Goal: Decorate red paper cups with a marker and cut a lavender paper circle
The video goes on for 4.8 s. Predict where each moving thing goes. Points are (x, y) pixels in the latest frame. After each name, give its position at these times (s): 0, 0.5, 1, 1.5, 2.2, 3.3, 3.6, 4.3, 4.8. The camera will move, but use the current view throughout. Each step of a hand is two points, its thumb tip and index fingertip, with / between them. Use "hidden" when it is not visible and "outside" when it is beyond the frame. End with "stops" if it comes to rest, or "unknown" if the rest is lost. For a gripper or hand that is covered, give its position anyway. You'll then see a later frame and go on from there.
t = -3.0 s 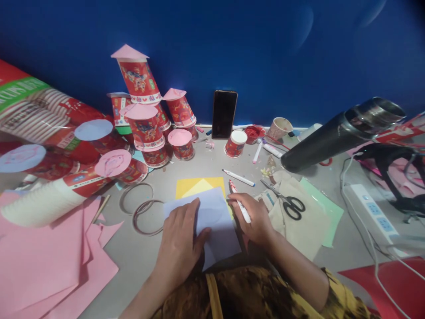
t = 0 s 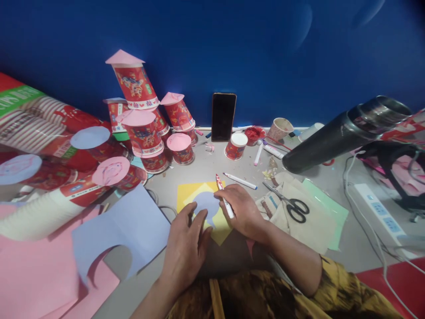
white marker with red tip: (224, 198) (236, 194) (232, 198) (234, 198) (237, 197) (218, 208) stops
lavender paper circle: (206, 207) (207, 207) (213, 214) (215, 213) (210, 208) (205, 204) stops
left hand: (205, 225)/(206, 211) (205, 227)/(207, 215) (203, 228)/(207, 217) (203, 226)/(212, 224) (210, 225)/(214, 222) (207, 230)/(212, 214) stops
right hand: (221, 201)/(212, 197) (228, 194)/(222, 190) (225, 199)/(219, 195) (227, 199)/(220, 195) (227, 198)/(221, 194) (212, 211)/(207, 207) stops

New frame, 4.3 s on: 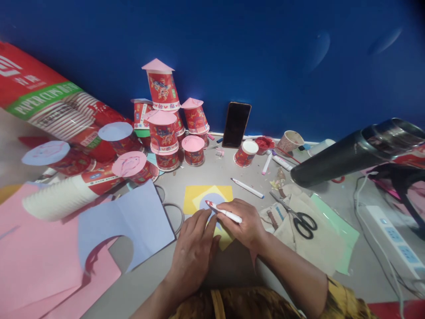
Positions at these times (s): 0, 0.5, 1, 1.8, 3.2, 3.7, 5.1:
white marker with red tip: (224, 212) (224, 211) (228, 209) (233, 208) (236, 206) (224, 213) (220, 213)
right hand: (217, 214)/(212, 211) (217, 213)/(212, 209) (222, 209)/(218, 205) (227, 206)/(224, 204) (232, 204)/(228, 202) (217, 213)/(213, 210) (214, 214)/(210, 211)

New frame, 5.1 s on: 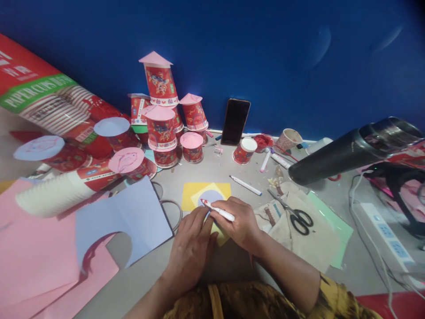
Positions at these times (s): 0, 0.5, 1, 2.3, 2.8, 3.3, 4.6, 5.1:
white marker with red tip: (218, 210) (221, 209) (223, 210) (223, 211) (228, 209) (231, 206) (230, 204) (225, 205)
right hand: (212, 211)/(209, 207) (214, 210)/(210, 206) (216, 210)/(212, 207) (216, 211)/(212, 208) (222, 209)/(219, 206) (226, 205)/(221, 205) (225, 203)/(220, 205) (219, 205)/(214, 205)

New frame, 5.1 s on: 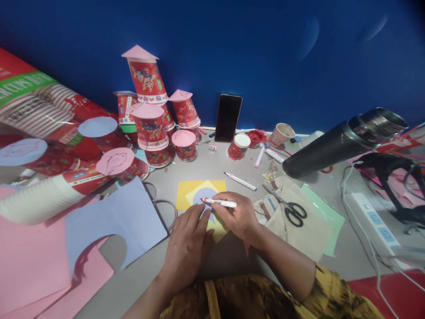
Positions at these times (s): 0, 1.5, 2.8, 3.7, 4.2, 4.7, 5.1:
white marker with red tip: (220, 202) (229, 200) (230, 199) (230, 196) (234, 194) (234, 196) (217, 208)
right hand: (213, 202)/(209, 202) (224, 196)/(221, 201) (223, 197)/(220, 201) (225, 194)/(222, 195) (227, 192)/(223, 194) (228, 194)/(225, 195) (211, 207)/(208, 207)

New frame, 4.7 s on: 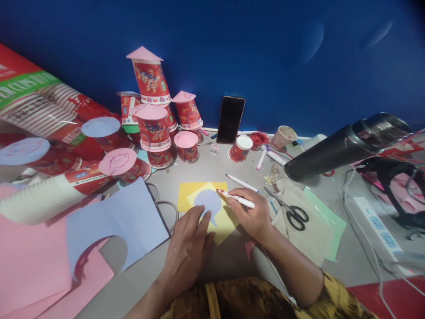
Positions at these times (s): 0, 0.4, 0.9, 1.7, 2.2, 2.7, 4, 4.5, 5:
white marker with red tip: (236, 198) (219, 210) (221, 210) (232, 205) (223, 202) (230, 199) stops
right hand: (231, 196)/(227, 197) (214, 209)/(210, 209) (217, 208)/(213, 209) (228, 202)/(225, 204) (218, 200)/(215, 201) (224, 198)/(220, 199) (225, 198)/(223, 200) stops

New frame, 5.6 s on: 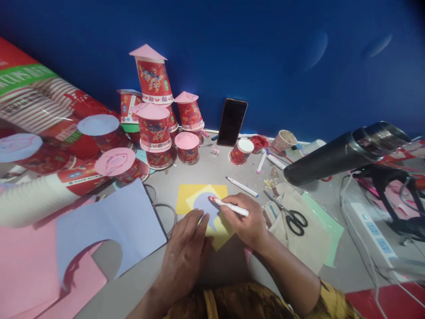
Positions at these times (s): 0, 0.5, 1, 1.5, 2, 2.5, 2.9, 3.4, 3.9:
white marker with red tip: (230, 206) (219, 209) (217, 210) (219, 210) (217, 210) (216, 210) (231, 200) (221, 207) (217, 208)
right hand: (223, 204)/(219, 205) (212, 208)/(208, 209) (211, 209)/(208, 209) (213, 208)/(210, 209) (211, 209)/(208, 209) (210, 209)/(207, 209) (226, 200)/(223, 200) (215, 208)/(212, 208) (211, 208)/(208, 207)

